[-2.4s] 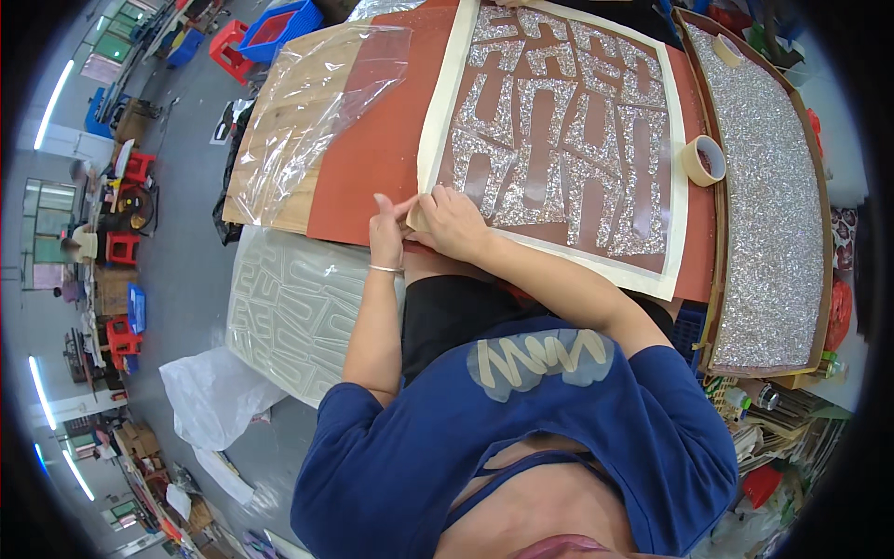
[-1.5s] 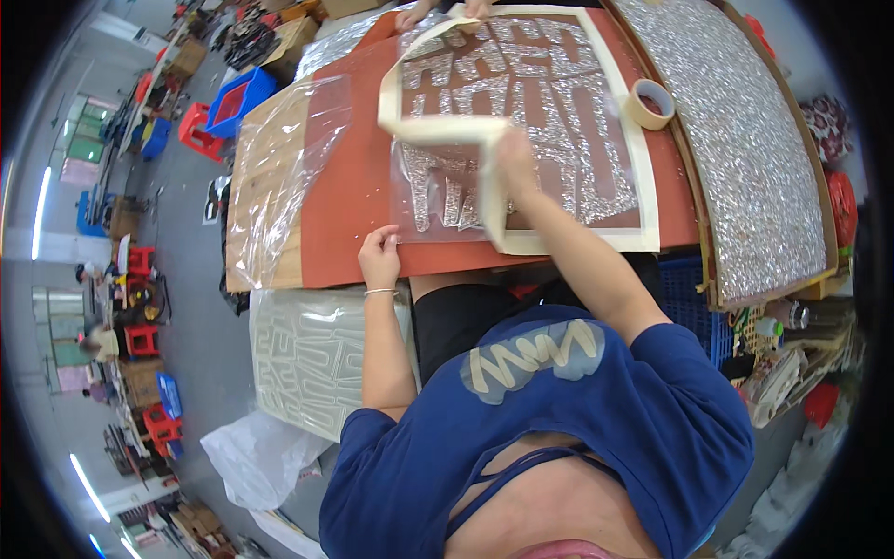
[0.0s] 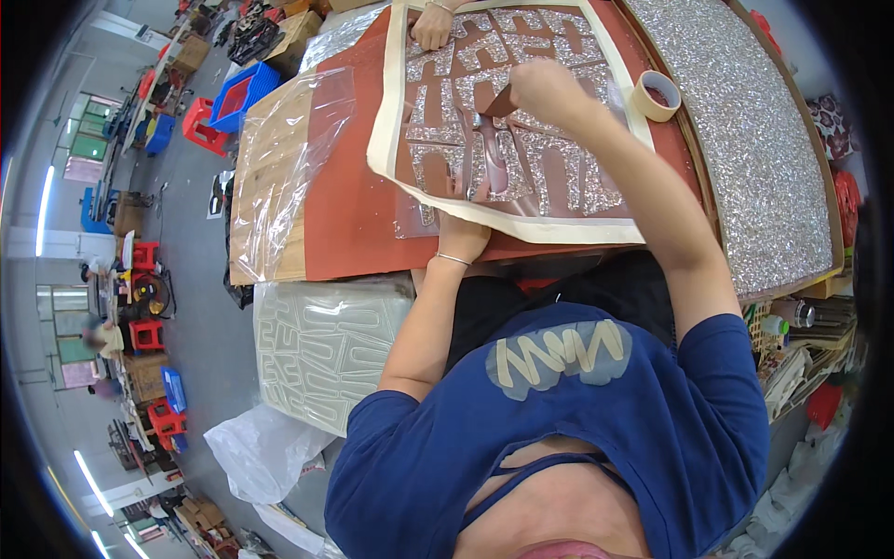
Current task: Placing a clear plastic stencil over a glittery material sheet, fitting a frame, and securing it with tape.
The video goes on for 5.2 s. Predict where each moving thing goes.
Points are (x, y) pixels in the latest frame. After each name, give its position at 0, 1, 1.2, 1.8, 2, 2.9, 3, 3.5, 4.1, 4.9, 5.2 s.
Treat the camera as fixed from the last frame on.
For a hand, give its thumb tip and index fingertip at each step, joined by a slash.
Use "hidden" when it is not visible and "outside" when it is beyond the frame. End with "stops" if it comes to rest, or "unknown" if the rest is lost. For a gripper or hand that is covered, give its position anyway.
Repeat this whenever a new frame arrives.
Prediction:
brown cutout frame with cream tape border: (510, 119) (527, 94) (565, 58) (525, 116) (512, 112) (523, 102) (523, 52) outside (512, 16) (525, 31) (522, 15)
clear sheet with glittery cut shapes: (503, 133) (503, 133) (503, 133) (503, 133) (503, 133) (503, 133) (503, 133) (506, 113) (505, 130) stops
left hand: (491, 211)/(486, 180) (509, 216)/(482, 184) (506, 215)/(480, 178) (561, 232)/(564, 213) (563, 230)/(567, 209) (590, 230)/(579, 200) (591, 225)/(579, 193) (590, 225)/(579, 192) (531, 106)/(513, 95) (527, 65)/(522, 75) (538, 85)/(519, 86)
right hand: (522, 110)/(521, 110) (562, 136)/(563, 133) (621, 19)/(629, 21) (584, 208)/(592, 204) (579, 211)/(585, 209) (633, 178)/(632, 168) (643, 25)/(642, 19) unknown

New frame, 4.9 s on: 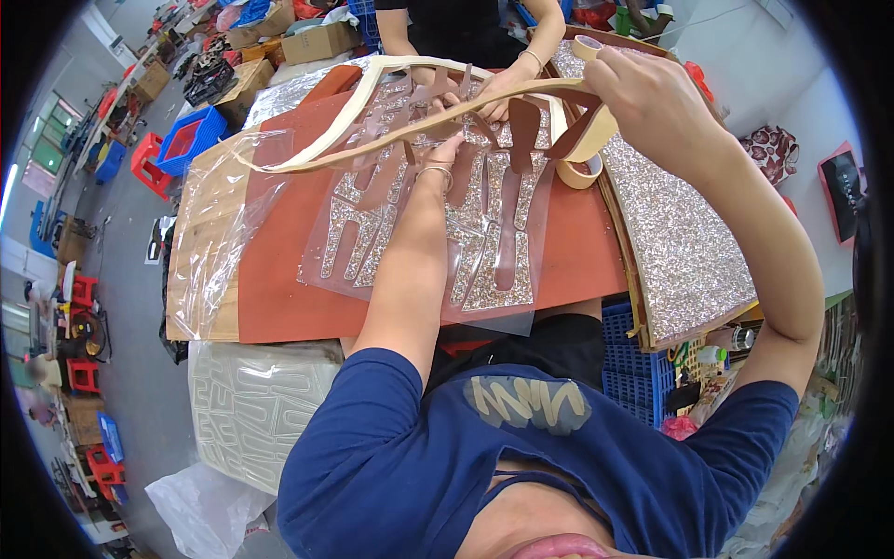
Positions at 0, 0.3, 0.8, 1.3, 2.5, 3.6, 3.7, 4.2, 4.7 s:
brown cutout frame with cream tape border: (454, 109) (453, 93) (469, 67) (458, 72) (632, 21) (637, 162) (637, 162) (637, 162) (648, 174)
clear sheet with glittery cut shapes: (433, 203) (430, 201) (437, 201) (433, 206) (427, 189) (424, 197) (423, 200) (418, 202) (414, 192)
left hand: (458, 134)/(453, 144) (466, 156)/(449, 155) (488, 200)/(481, 175) (532, 204)/(505, 165) (524, 201)/(499, 167) (319, 214)/(314, 227) (315, 219)/(310, 231) (313, 225)/(308, 224) (323, 300)/(315, 293)
right hand: (608, 91)/(601, 74) (613, 64)/(611, 54) (643, 10)/(646, 12) (618, 17)/(617, 16) unknown

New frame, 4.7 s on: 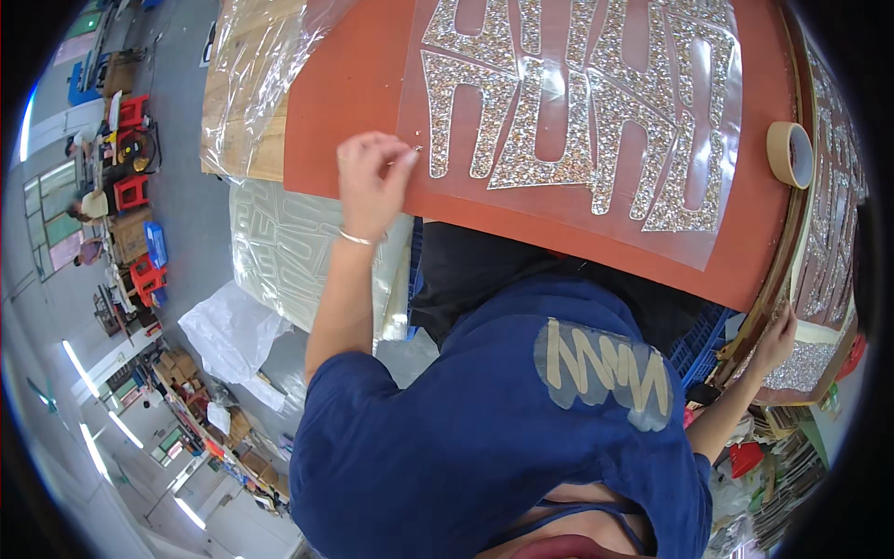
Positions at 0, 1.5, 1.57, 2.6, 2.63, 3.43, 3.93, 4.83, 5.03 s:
brown cutout frame with cream tape border: (830, 224) (835, 217) (839, 215) (841, 215) (842, 215) (845, 208) (845, 220) stops
thin clear plastic film: (263, 67) (263, 67) (263, 67) (263, 67) (263, 67) (258, 54) (206, 76) (208, 87) (213, 97)
left hand: (411, 156)/(401, 145) (431, 170)/(418, 167) (432, 169)/(422, 165) (249, 137)/(230, 171) (247, 141)/(229, 177) (232, 155)/(241, 153) (189, 145)/(201, 144) (205, 195)/(212, 189) (220, 205)/(228, 200)
right hand: (784, 308)/(787, 301) (771, 310)/(773, 304) (771, 308)/(773, 303) (779, 289)/(783, 282) (778, 287)/(782, 279) (786, 287)/(792, 282) (777, 243)/(785, 233) outside/(359, 7) (360, 3)/(359, 9)

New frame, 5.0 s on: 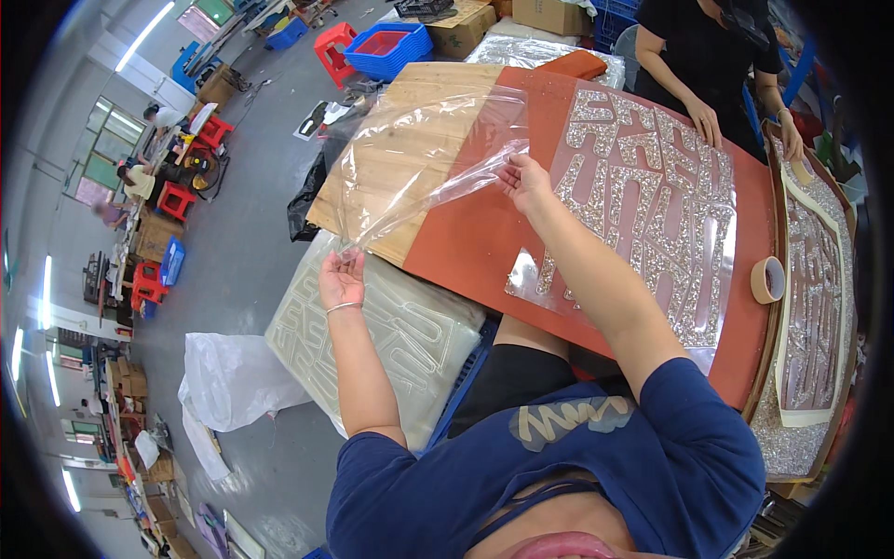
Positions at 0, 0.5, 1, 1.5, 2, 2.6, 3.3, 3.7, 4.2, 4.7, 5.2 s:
thin clear plastic film: (419, 161) (451, 196) (454, 176) (452, 173) (455, 176) (451, 190) (463, 195) (445, 187) (449, 179) (436, 182) (436, 185)
left hand: (329, 252)/(339, 251) (372, 304)/(376, 312) (493, 194)/(482, 173) (478, 189)/(484, 187) (509, 211)/(512, 203) (512, 186)/(505, 166) (540, 147)/(523, 162) (473, 163)/(464, 161) (371, 146)/(423, 156) (393, 248)/(406, 251) (405, 246)/(419, 252)
right hand: (512, 155)/(508, 158) (555, 205)/(551, 210) (545, 185)/(538, 190) (518, 175)/(515, 163) (515, 183)/(520, 178) (527, 228)/(528, 220) (554, 220)/(559, 216) (523, 196)/(521, 187) (460, 218)/(475, 207) (460, 219)/(461, 213) (419, 285)/(413, 285)

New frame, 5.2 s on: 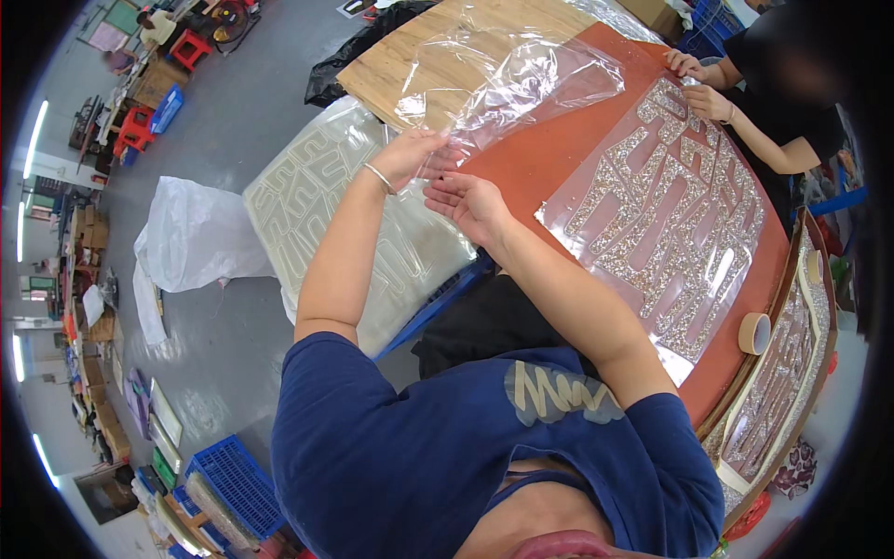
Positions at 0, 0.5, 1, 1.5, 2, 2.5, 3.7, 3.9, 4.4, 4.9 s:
clear sheet with glittery cut shapes: (664, 217) (664, 217) (664, 217) (664, 217) (652, 187) (664, 201) (667, 212) stops
thin clear plastic film: (503, 87) (508, 102) (515, 123) (545, 127) (535, 65) outside (719, 228) (720, 239) (709, 257) (748, 254)
left hand: (449, 133)/(458, 145) (434, 157)/(444, 160) (435, 217)/(445, 218) (391, 168)/(409, 169) (340, 45)/(361, 55) (306, 82)/(323, 80) (567, 165)/(572, 173) (576, 165)/(578, 170) (576, 226)/(576, 243) (622, 215)/(624, 183)
right hand: (446, 178)/(438, 177) (451, 198)/(443, 194) (475, 225)/(468, 212) (552, 236)/(545, 219) (596, 251)/(605, 234) (632, 289)/(641, 268) (741, 278)/(739, 261) (737, 302)/(734, 286) (738, 337)/(734, 323) (771, 350)/(769, 339)

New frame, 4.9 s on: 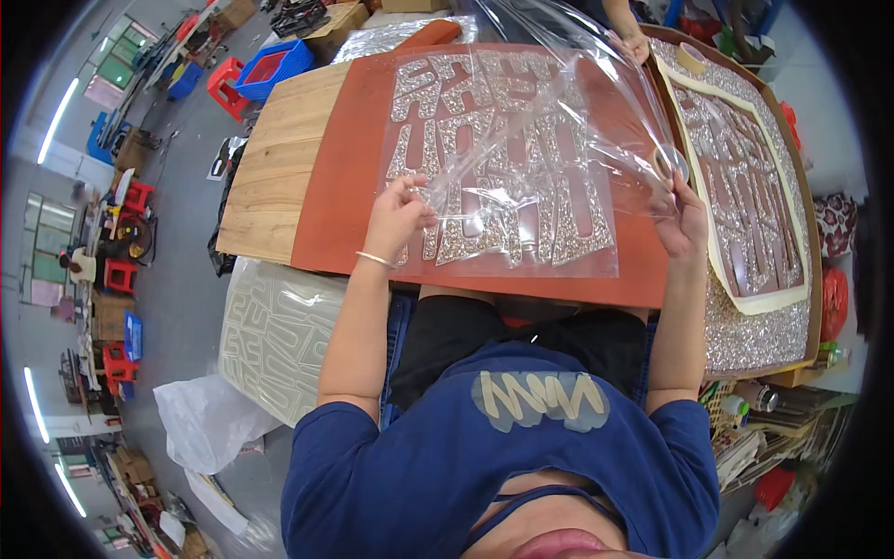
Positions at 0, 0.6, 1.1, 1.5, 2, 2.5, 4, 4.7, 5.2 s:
thin clear plastic film: (559, 126) (589, 90) (504, 113) (480, 139) (481, 171) (494, 179) (476, 138) (465, 64) (464, 41)
left hand: (421, 206)/(414, 179) (484, 110)/(485, 117) (374, 162)/(375, 161) (358, 193)/(363, 194) (339, 230)/(352, 232) (381, 237)/(386, 237) (356, 238)/(351, 224) (475, 37)/(466, 17) (419, 116)/(422, 109)
right hand: (678, 174)/(668, 166) (702, 175)/(689, 166) (647, 166)/(638, 161) (625, 180)/(614, 174) (622, 193)/(612, 189) (627, 208)/(621, 207) (597, 152)/(590, 151) outside outside

